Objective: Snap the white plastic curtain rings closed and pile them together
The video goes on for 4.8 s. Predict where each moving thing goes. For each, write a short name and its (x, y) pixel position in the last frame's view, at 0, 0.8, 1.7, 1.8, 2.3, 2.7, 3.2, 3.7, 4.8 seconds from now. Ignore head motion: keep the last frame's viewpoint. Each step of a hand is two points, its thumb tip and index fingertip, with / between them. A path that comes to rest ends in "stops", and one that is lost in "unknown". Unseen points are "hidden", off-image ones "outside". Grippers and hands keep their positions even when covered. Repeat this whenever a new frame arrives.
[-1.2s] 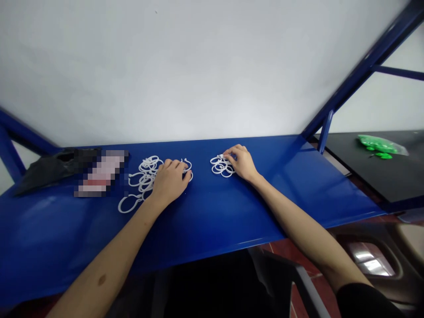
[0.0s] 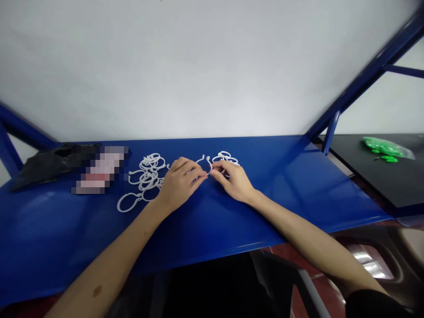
white plastic curtain ring: (204, 165) (207, 178) (216, 171) (223, 162) hidden hidden hidden hidden hidden
white plastic curtain ring: (192, 177) (192, 177) (192, 177) (192, 177) (190, 177) (190, 172) (204, 175) (207, 182) (231, 162)
left hand: (204, 175)/(204, 177) (203, 174)/(205, 181) (203, 175)/(203, 169) (193, 171)/(196, 164) (188, 170)/(187, 170) (196, 168)/(194, 167) (203, 167)/(203, 170) (204, 175)/(205, 182) (192, 169)/(191, 172)
right hand: (211, 171)/(210, 168) (210, 180)/(206, 181) (216, 174)/(210, 173) (223, 164)/(217, 162) (230, 162)/(226, 159) (221, 169)/(216, 167) (213, 177)/(209, 170) (215, 183)/(209, 185) (230, 159)/(226, 160)

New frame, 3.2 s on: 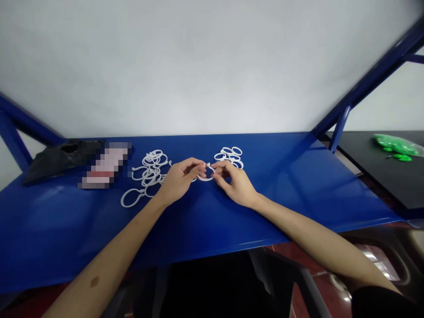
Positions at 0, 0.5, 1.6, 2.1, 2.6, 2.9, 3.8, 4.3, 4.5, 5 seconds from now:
white plastic curtain ring: (206, 172) (208, 179) (233, 159) hidden hidden hidden hidden hidden hidden hidden
white plastic curtain ring: hidden hidden (196, 174) (204, 172) (215, 165) (207, 177) (233, 158) hidden hidden hidden
left hand: (205, 165)/(205, 167) (206, 172)/(207, 179) (194, 166)/(193, 169) (200, 165)/(194, 171) (205, 165)/(207, 164) (207, 168)/(205, 175) (193, 163)/(196, 164) (172, 161)/(178, 161) (173, 162)/(179, 162) (180, 182)/(182, 175)
right hand: (215, 175)/(211, 168) (217, 181)/(210, 182) (232, 157)/(228, 157) (211, 180)/(208, 166) (218, 170)/(215, 160) (214, 178)/(210, 176) (232, 156)/(228, 155) (245, 153)/(244, 153) (245, 153)/(244, 153) (242, 150)/(241, 150)

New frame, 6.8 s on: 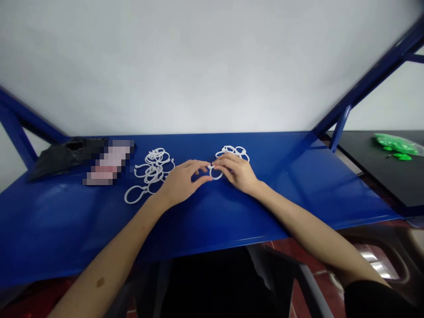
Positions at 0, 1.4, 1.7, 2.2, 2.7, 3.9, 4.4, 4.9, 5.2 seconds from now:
white plastic curtain ring: hidden (207, 178) (213, 173) (212, 182) (242, 145) hidden hidden hidden hidden
white plastic curtain ring: hidden (196, 185) (196, 182) (196, 182) (196, 182) (206, 173) (212, 174) (212, 181) (214, 169)
left hand: (207, 176)/(209, 168) (202, 170)/(201, 177) (209, 172)/(211, 172) (204, 178)/(212, 185) (196, 173)/(207, 166) (198, 169)/(196, 174) (209, 173)/(205, 182) (208, 177)/(208, 186) (205, 171)/(204, 170)
right hand: (218, 168)/(213, 168) (214, 181)/(209, 179) (218, 172)/(217, 171) (215, 183)/(217, 187) (237, 151)/(237, 151) (212, 177)/(214, 177) (216, 172)/(214, 172) (217, 179)/(214, 183) (217, 172)/(215, 172)

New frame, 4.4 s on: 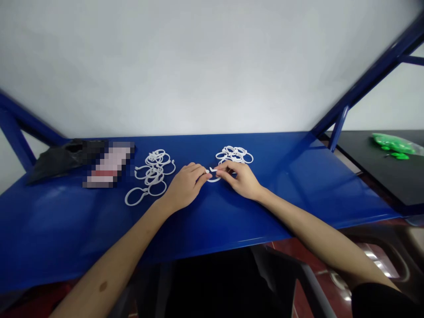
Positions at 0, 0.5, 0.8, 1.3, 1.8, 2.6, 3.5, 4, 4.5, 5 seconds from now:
white plastic curtain ring: (213, 175) (213, 182) (215, 170) (249, 151) hidden hidden hidden hidden hidden hidden
white plastic curtain ring: (168, 168) (168, 168) (168, 168) (183, 164) (194, 173) (211, 176) (212, 181) (213, 178) (214, 174) (215, 177)
left hand: (210, 174)/(206, 183) (209, 178)/(209, 187) (206, 173)/(205, 171) (181, 168)/(186, 162) (197, 174)/(199, 172) (207, 169)/(207, 168) (205, 178)/(209, 184) (208, 175)/(211, 176) (208, 173)/(210, 172) (211, 175)/(214, 175)
right hand: (217, 173)/(215, 173) (218, 180)/(215, 184) (218, 173)/(216, 173) (245, 153)/(246, 152) (249, 147)/(247, 148) (215, 175)/(215, 174) (217, 180)/(216, 186) (214, 177)/(216, 179) (215, 173)/(218, 174) (217, 176)/(220, 180)

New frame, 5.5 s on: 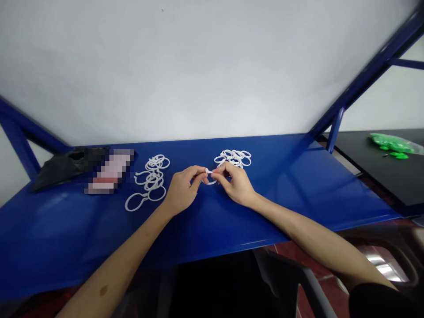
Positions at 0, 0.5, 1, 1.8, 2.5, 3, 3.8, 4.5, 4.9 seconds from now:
white plastic curtain ring: (210, 178) (211, 182) (239, 157) hidden hidden hidden hidden hidden hidden
white plastic curtain ring: hidden hidden hidden (179, 170) (211, 181) (213, 176) (211, 189) (246, 155) hidden
white plastic curtain ring: hidden hidden hidden (183, 164) (175, 168) stops
left hand: (205, 173)/(208, 173) (208, 180)/(209, 181) (186, 167)/(182, 161) (183, 170)/(183, 171) (212, 186)/(210, 190) (205, 174)/(204, 168) (206, 185)/(208, 192) (178, 170)/(181, 166) (176, 169)/(179, 167)
right hand: (212, 174)/(215, 176) (215, 179)/(217, 182) (236, 155)/(233, 155) (248, 152)/(245, 150) (214, 176)/(211, 176) (216, 173)/(218, 173) (215, 189)/(214, 192) (245, 153)/(243, 151) (246, 153)/(247, 151)

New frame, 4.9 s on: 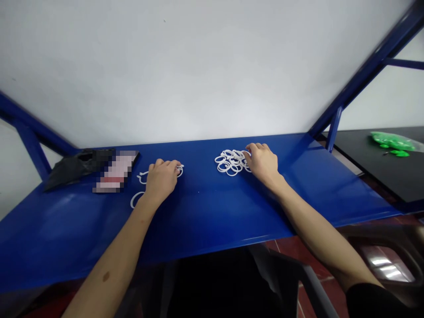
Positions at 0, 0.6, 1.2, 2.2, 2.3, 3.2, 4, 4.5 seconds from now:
white plastic curtain ring: (178, 170) (186, 164) (211, 177) (228, 158) (237, 157) hidden hidden hidden
white plastic curtain ring: (173, 167) (173, 167) (173, 167) (193, 176) (194, 177) (208, 179) (210, 179) (237, 157)
left hand: (177, 169)/(180, 167) (187, 165)/(190, 156) (209, 178)/(208, 176) (200, 175)/(204, 168) (194, 176)/(200, 170) (202, 173)/(199, 178) (206, 178)/(206, 179) (194, 176)/(192, 179)
right hand: (245, 152)/(246, 150) (219, 174)/(215, 167) (214, 178)/(216, 176) (226, 161)/(226, 162) (235, 155)/(234, 156) (211, 181)/(210, 175) (214, 178)/(210, 179) (233, 156)/(233, 146)

